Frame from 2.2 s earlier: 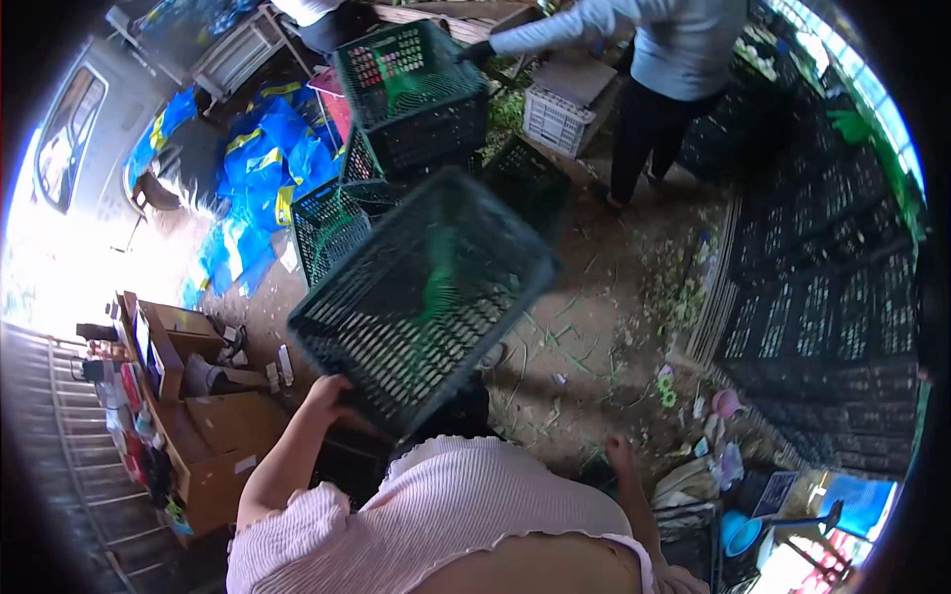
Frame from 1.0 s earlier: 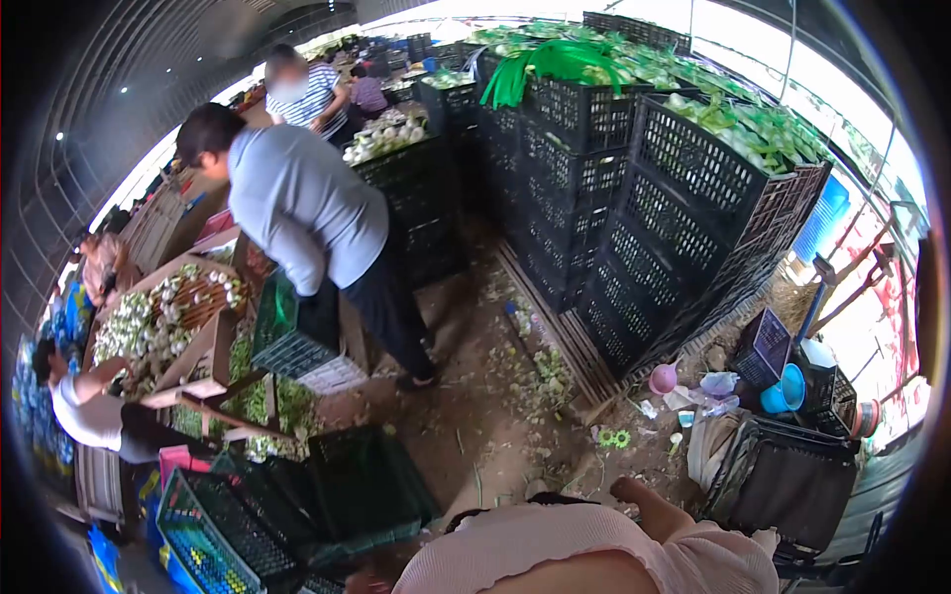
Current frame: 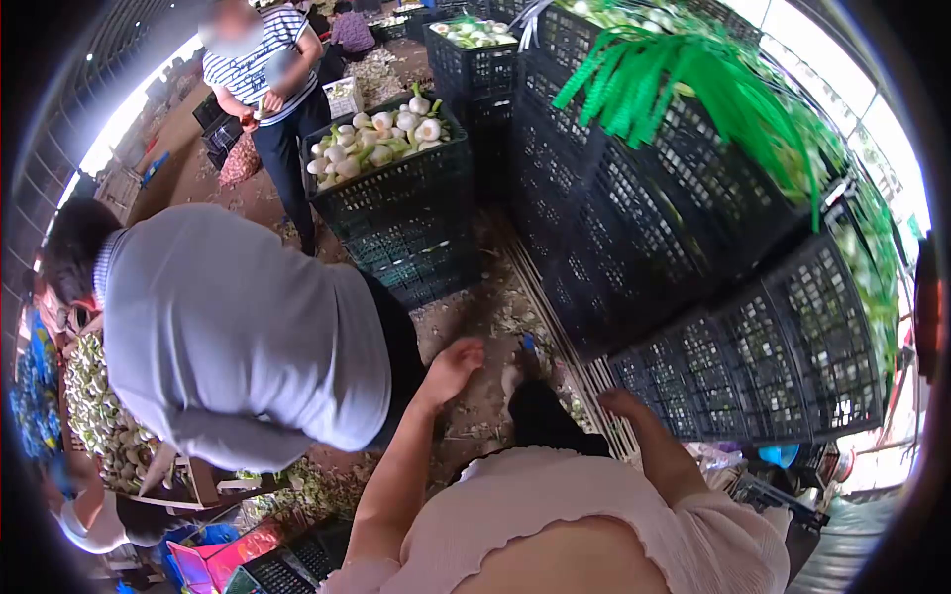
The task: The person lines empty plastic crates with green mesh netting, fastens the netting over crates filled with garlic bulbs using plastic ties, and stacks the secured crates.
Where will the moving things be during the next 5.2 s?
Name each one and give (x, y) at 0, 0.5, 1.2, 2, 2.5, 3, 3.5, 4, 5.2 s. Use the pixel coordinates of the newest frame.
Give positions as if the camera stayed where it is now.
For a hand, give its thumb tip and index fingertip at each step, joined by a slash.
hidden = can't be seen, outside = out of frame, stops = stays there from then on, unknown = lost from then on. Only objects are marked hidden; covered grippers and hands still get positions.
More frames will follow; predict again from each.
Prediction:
green mesh netting: (386, 166) (386, 166) (379, 157) (391, 136) (409, 154) (395, 132) (384, 152) (364, 100) (371, 114)
left hand: (477, 352)/(478, 342) (335, 219)/(340, 227) (318, 220)/(321, 218) (315, 168)/(313, 169) (315, 192)/(311, 191) (281, 151)/(281, 156) (303, 150)/(304, 152) (260, 140)/(240, 143) (370, 105)/(365, 96)
right hand: (592, 390)/(594, 392) (475, 137)/(479, 147) (480, 138)/(477, 143) (494, 129)/(491, 133) (480, 132)/(482, 144) (458, 66)/(459, 77) (438, 76)/(442, 80) (460, 93)/(472, 70) (363, 80)/(366, 80)

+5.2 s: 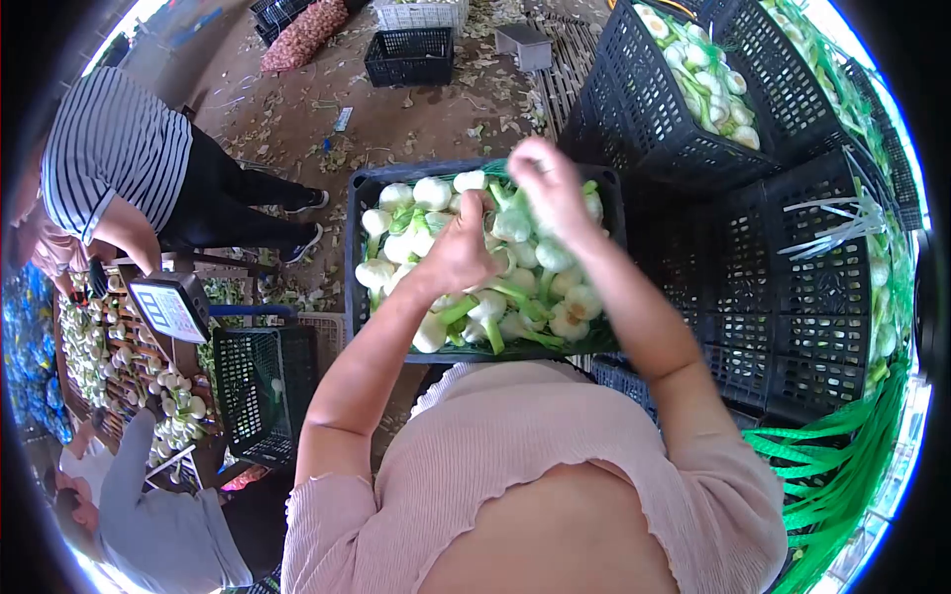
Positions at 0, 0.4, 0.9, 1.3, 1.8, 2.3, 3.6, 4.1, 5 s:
green mesh netting: (493, 245) (493, 242) (496, 221) (492, 231) (498, 208) (501, 201) (480, 199) (501, 192) (538, 241)
white plastic tie: hidden hidden hidden hidden hidden (898, 239) (510, 187) (530, 197) (463, 174)
left hand: (498, 247)/(493, 203) (492, 207)/(500, 203) (542, 280)/(564, 244) (523, 289)/(518, 189) (525, 209)/(514, 230) (536, 195)/(509, 227) (506, 189)/(496, 226) (520, 189)/(509, 221) (521, 252)/(517, 251)
right hand: (502, 172)/(508, 172) (490, 254)/(486, 178) (484, 213)/(472, 200) (469, 227)/(463, 216) (524, 214)/(512, 190) unknown

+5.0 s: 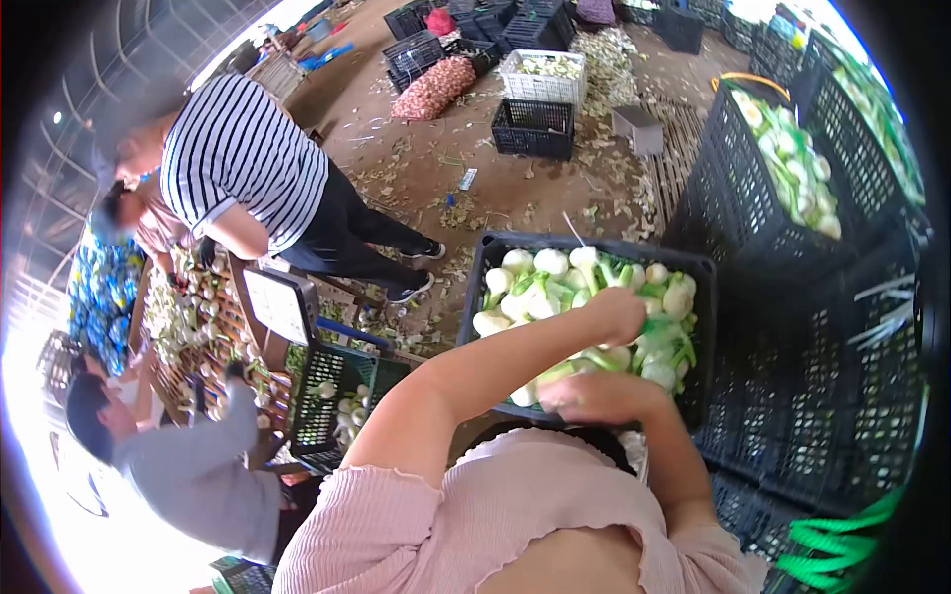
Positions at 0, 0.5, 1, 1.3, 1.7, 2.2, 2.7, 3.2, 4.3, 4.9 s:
green mesh netting: (639, 319) (631, 301) (652, 295) (644, 332) (622, 347) (647, 287) (627, 345) (622, 348) (622, 303) (610, 300)
white plastic tie: (582, 249) (696, 255) (675, 251) (661, 249) (642, 246) (651, 279) (659, 313) (635, 283) (637, 257) (638, 257)
left hand: (623, 327)/(619, 325) (634, 309)/(625, 308) (638, 306)/(627, 302) (623, 323)/(625, 323) (620, 332)/(625, 329) (656, 305)/(644, 312) (631, 327)/(633, 328) (637, 337)/(630, 330) (626, 302)/(619, 284) (627, 304)/(622, 296)
right hand: (576, 387)/(560, 370) (662, 273)/(659, 270) (565, 323)/(557, 316) (575, 246)/(568, 230) (645, 288)/(638, 278) (564, 321)/(566, 324) (668, 361)/(658, 357) (620, 247)/(615, 262) (639, 222)/(643, 251) (636, 212)/(648, 241)

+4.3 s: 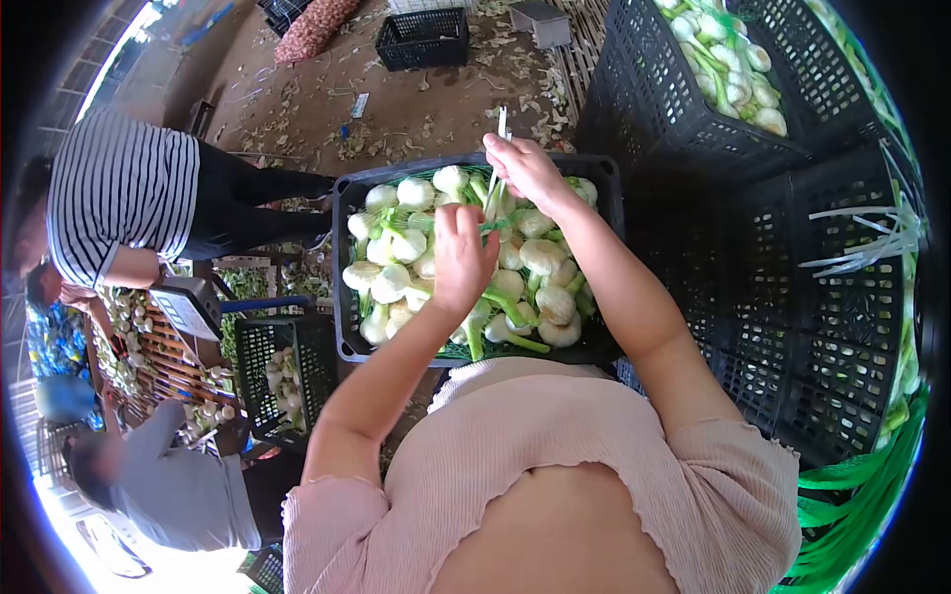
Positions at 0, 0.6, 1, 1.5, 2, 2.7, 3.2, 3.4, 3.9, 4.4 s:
green mesh netting: (493, 232) (478, 230) (486, 238) (484, 250) (484, 250) (484, 250) (484, 250) (490, 262) stops
white plastic tie: (498, 178) (497, 178) (484, 167) (503, 207) (511, 224) (473, 228) (434, 258) (450, 253) (456, 252) (462, 251)
left hand: (494, 232)/(477, 216) (493, 236)/(485, 228) (502, 221)/(490, 215) (473, 207)/(481, 207) (484, 213)/(481, 204) (453, 245)/(457, 240) (357, 290)/(324, 272) (342, 293)/(325, 285) (324, 296)/(319, 290) (349, 159)/(351, 148)
right hand: (491, 137)/(504, 170) (480, 127)/(503, 159) (473, 130)/(489, 162) (544, 196)/(540, 214) (519, 194)/(512, 183) (509, 224)/(510, 212) (618, 253)/(630, 227) (612, 289)/(633, 273) (613, 287)/(634, 284) (612, 286)/(636, 289)

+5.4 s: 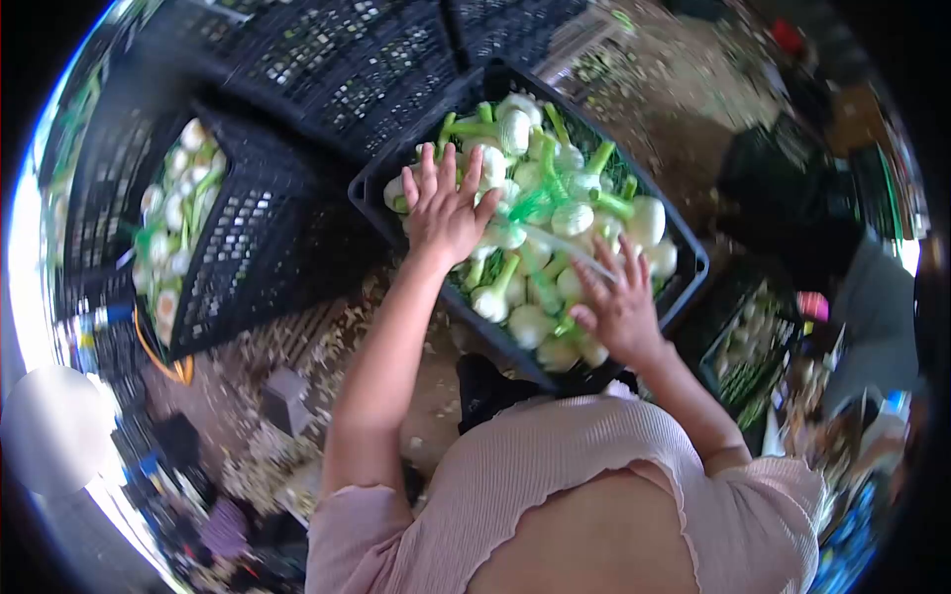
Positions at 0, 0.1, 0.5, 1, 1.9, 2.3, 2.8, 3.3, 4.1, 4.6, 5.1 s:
black crate of garlic bulbs: (529, 230) (529, 230) (525, 227) (527, 230) (86, 296) (92, 266) (85, 271) (71, 276) (167, 135) stops
green mesh netting: (535, 205) (535, 205) (543, 209) (557, 226) (31, 262) (48, 280) (39, 290) (27, 303) (42, 220) hidden hidden
white plastic tie: (557, 244) (557, 244) (559, 246) (561, 248) hidden (51, 265) (47, 269) (51, 267) hidden hidden hidden
green mesh netting: hidden hidden hidden hidden (450, 256) (450, 256) (450, 256) (450, 256) (450, 256) (450, 256) (537, 227)
left hand: (498, 194)/(478, 148) (499, 196)/(477, 148) (434, 114)/(415, 110) (431, 140)/(429, 138) (36, 409)/(32, 395) (74, 358)/(79, 348) (69, 381)/(75, 360) (106, 415)/(106, 392) (206, 333)/(218, 328) (397, 186)/(395, 193) (456, 152)/(460, 167)
right hand: (581, 302)/(588, 252) (572, 303)/(581, 257) (620, 363)/(631, 351) (624, 364)/(627, 340) unknown

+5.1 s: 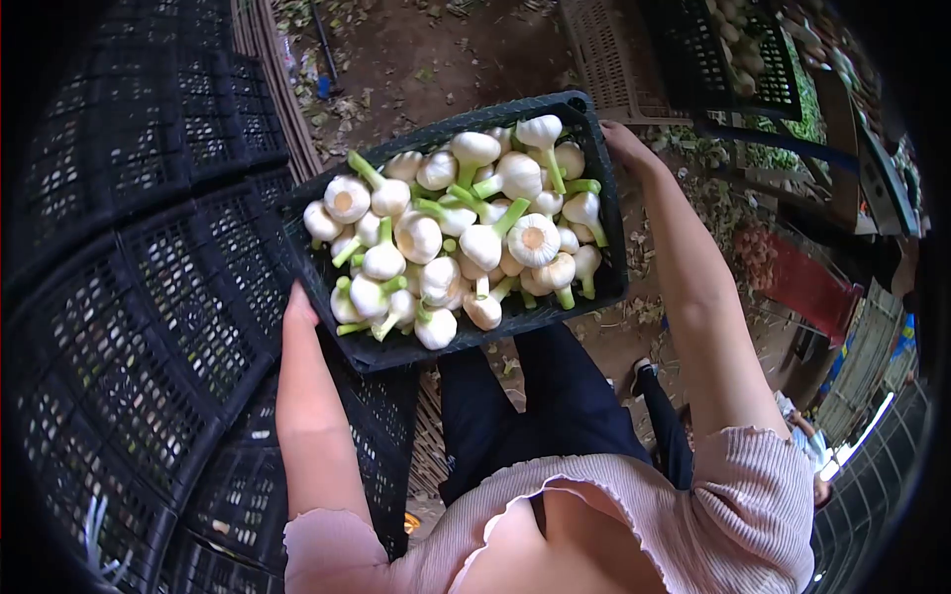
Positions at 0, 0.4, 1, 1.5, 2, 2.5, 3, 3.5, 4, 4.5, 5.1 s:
green mesh netting: (453, 230) (451, 228) (420, 222) (379, 228) (301, 244) (423, 264) (398, 375) (437, 336) (391, 379) (329, 373) (340, 327)
left hand: (309, 258)/(332, 257) (280, 261)/(293, 260) (292, 224)/(306, 237) (273, 217)/(277, 228) (234, 217)/(243, 221) (332, 340)/(339, 329) (304, 403)/(319, 404) (423, 397)/(379, 329) (379, 329)/(383, 324) (395, 358)/(311, 319) (414, 264)/(420, 245)
right hand: (582, 118)/(578, 133) (611, 109)/(611, 116) (557, 75)/(579, 90) (575, 96)/(577, 90) (643, 129)/(635, 113) (624, 252)/(615, 249) (679, 294)/(668, 302) (551, 302)/(525, 271) (436, 378)/(403, 296) (389, 352)/(364, 340) (365, 311)/(364, 247)

